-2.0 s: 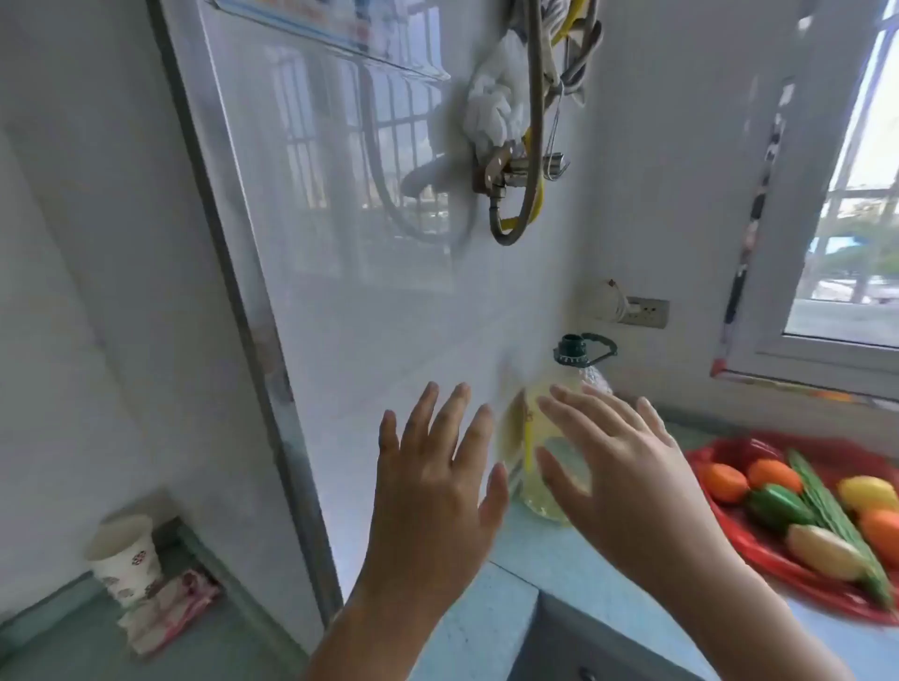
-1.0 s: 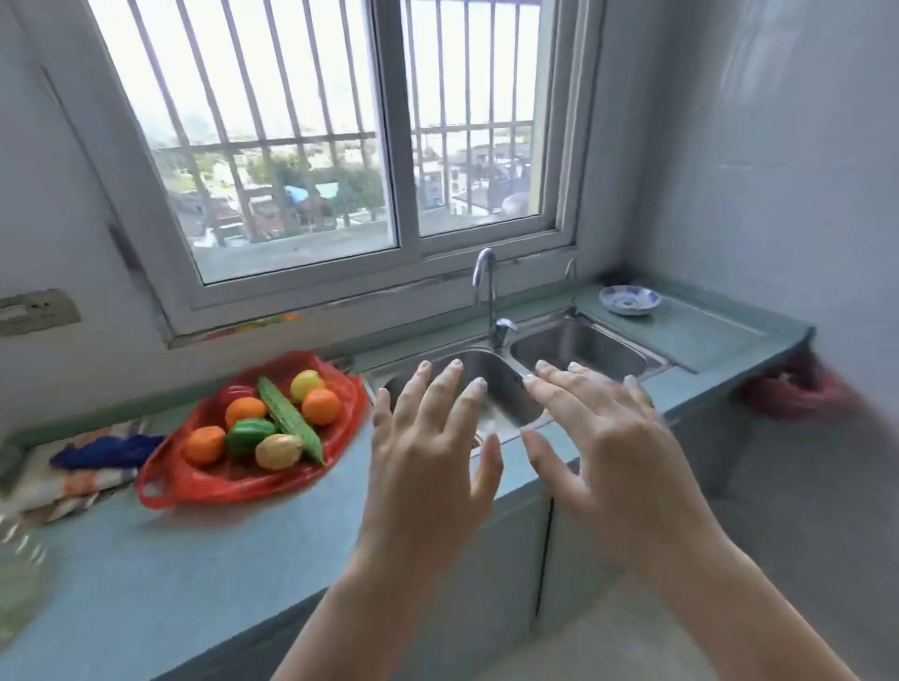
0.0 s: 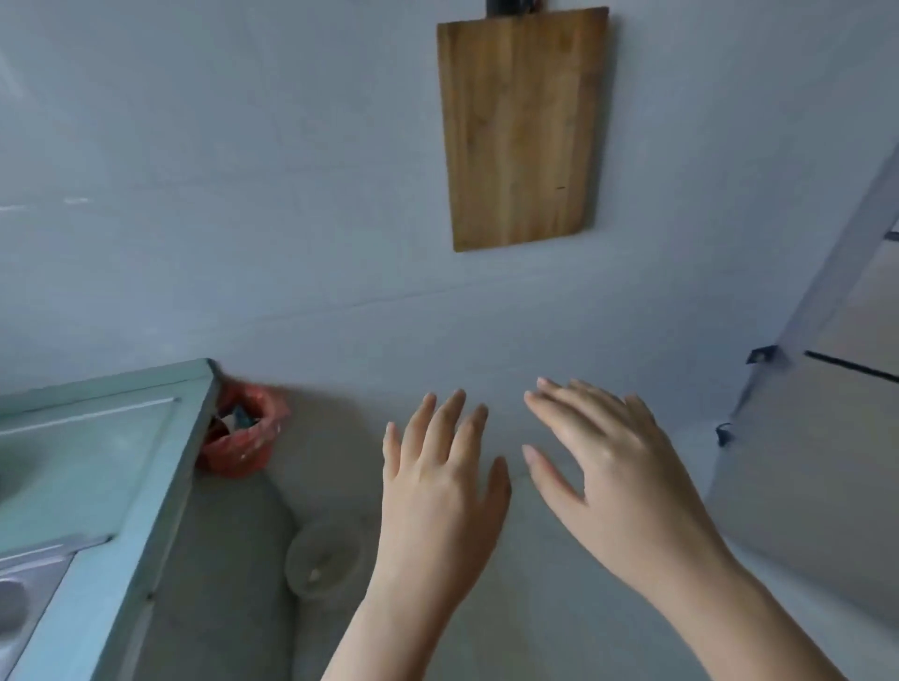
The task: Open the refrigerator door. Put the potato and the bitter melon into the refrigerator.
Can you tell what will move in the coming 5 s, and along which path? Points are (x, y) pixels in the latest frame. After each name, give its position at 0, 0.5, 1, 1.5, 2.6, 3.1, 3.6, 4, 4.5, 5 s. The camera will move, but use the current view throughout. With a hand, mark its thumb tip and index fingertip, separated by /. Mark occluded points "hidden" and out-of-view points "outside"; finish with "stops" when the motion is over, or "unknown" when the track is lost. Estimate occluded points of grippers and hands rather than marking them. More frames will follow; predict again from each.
left hand: (496, 459)/(478, 413) (740, 340)/(729, 315) (858, 270)/(846, 258) outside outside outside outside outside outside outside
right hand: (532, 441)/(532, 400) (801, 312)/(802, 300) outside outside outside outside outside outside outside outside

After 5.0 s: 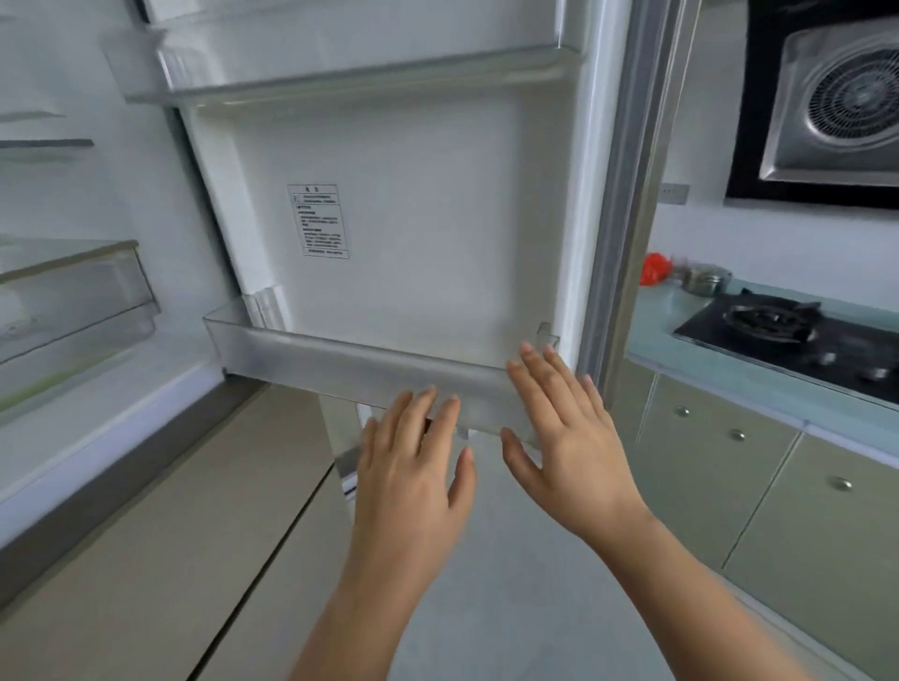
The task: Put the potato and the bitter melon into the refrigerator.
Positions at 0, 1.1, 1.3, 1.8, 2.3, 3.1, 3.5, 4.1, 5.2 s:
upper refrigerator door: (414, 211) (442, 177) (475, 192) hidden hidden hidden hidden hidden hidden
left hand: (463, 442)/(447, 401) (564, 298)/(558, 274) (618, 305)/(617, 284) (896, 458)/outside unknown
right hand: (506, 424)/(514, 359) (574, 309)/(576, 276) (648, 326)/(652, 303) outside unknown

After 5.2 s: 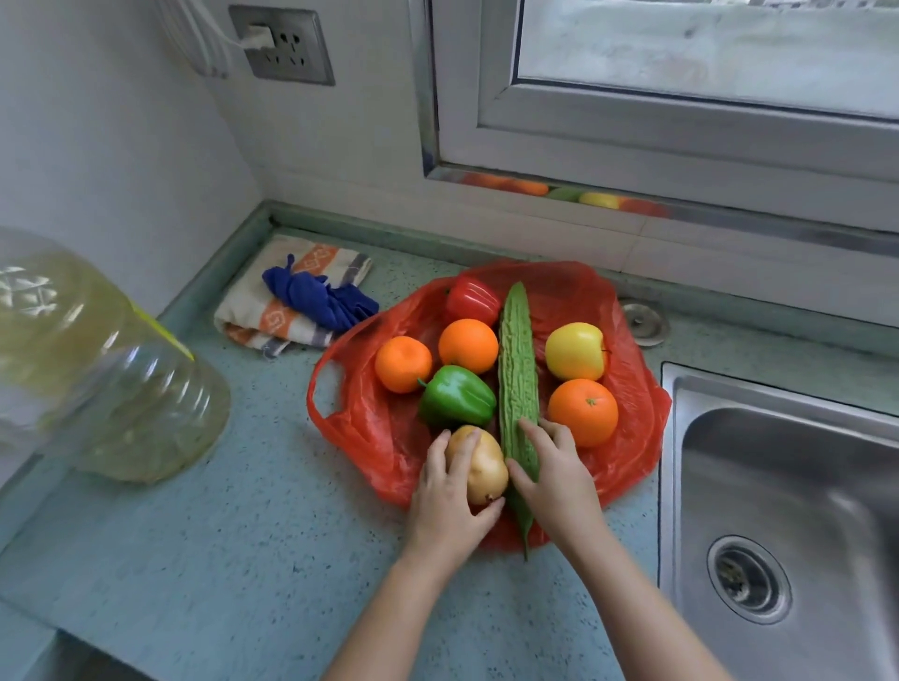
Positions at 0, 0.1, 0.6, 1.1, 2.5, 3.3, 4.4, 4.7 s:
yellow-brown potato: (479, 465) (476, 463) (462, 463) (440, 455) hidden hidden hidden hidden
left hand: (505, 495)/(478, 425) (502, 495)/(476, 425) (484, 492)/(456, 430) (462, 488)/(430, 424) unknown

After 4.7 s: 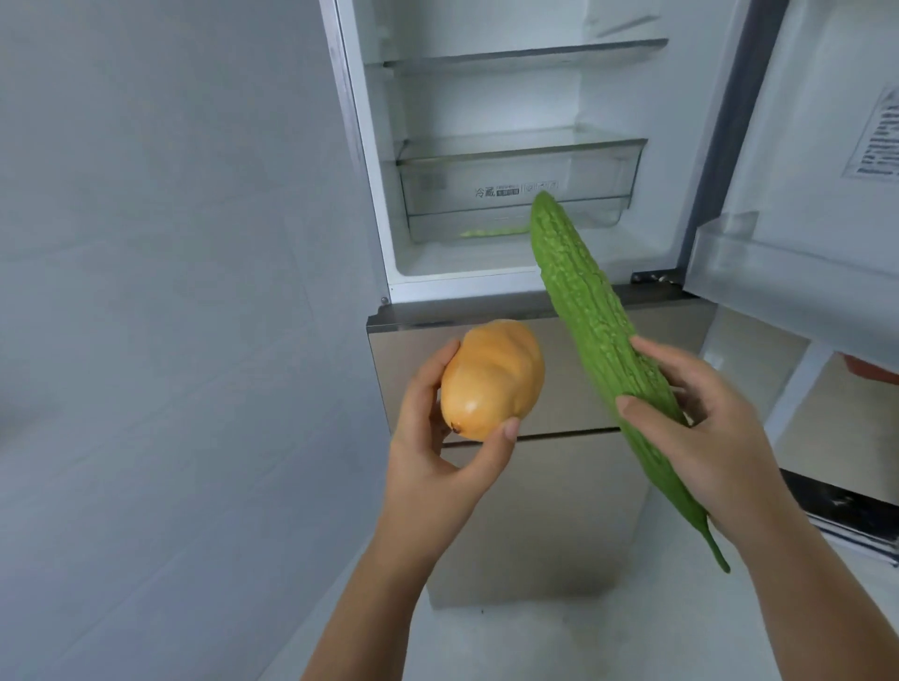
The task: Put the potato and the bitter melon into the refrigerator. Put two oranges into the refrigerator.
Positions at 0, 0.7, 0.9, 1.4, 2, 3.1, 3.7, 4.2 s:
yellow-brown potato: (492, 379) (483, 181) (482, 164) (514, 105) (562, 112) (571, 121) stops
green bitter melon: (610, 351) (548, 179) (540, 152) (561, 115) (588, 119) (597, 119) stops
left hand: (519, 427)/(465, 344) (502, 203)/(476, 164) (499, 186)/(474, 147) (528, 125)/(512, 81) (568, 132)/(567, 93) (557, 129)/(546, 95) (573, 205)/(572, 196) (657, 261)/(663, 245)
right hand: (613, 399)/(631, 335) (549, 198)/(554, 160) (542, 166)/(543, 132) (559, 122)/(555, 98) (583, 122)/(583, 104) (581, 123)/(585, 103) (600, 210)/(610, 198) (711, 285)/(729, 270)

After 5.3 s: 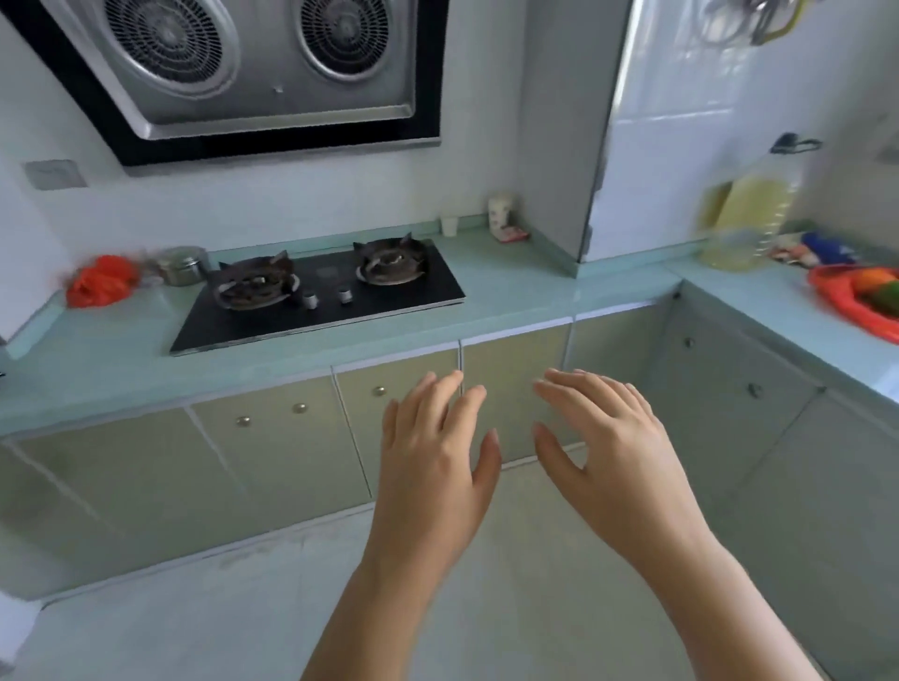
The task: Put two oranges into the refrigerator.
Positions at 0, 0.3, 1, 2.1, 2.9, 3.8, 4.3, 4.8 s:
orange: (871, 281) (871, 281) (871, 281) (871, 281) (875, 277) (867, 287) (894, 264) outside
left hand: (486, 427)/(475, 392) (666, 381)/(658, 354) outside (882, 241)/(884, 235) (879, 277)/(883, 264) (876, 287)/(877, 268) outside outside
right hand: (542, 419)/(537, 386) (738, 386)/(730, 364) outside outside outside outside outside outside

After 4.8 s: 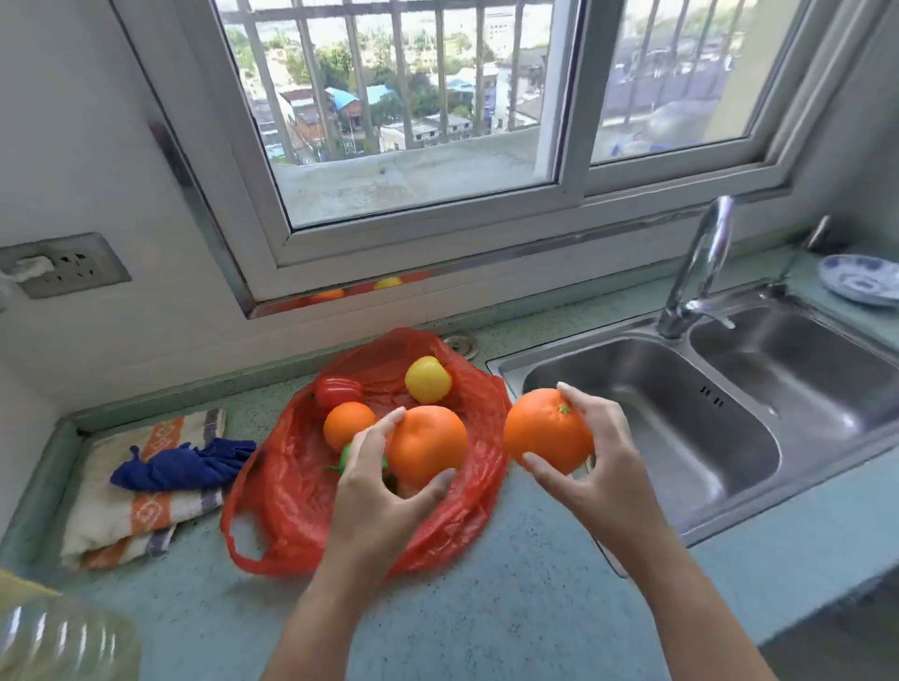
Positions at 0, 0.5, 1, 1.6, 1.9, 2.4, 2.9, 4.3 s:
orange: (426, 447) (588, 615) outside hidden hidden hidden hidden hidden
orange: (548, 431) outside hidden hidden hidden hidden hidden hidden
left hand: (468, 472)/(412, 401) outside/(580, 556) unknown
right hand: (519, 459)/(554, 385) outside/(865, 650) unknown

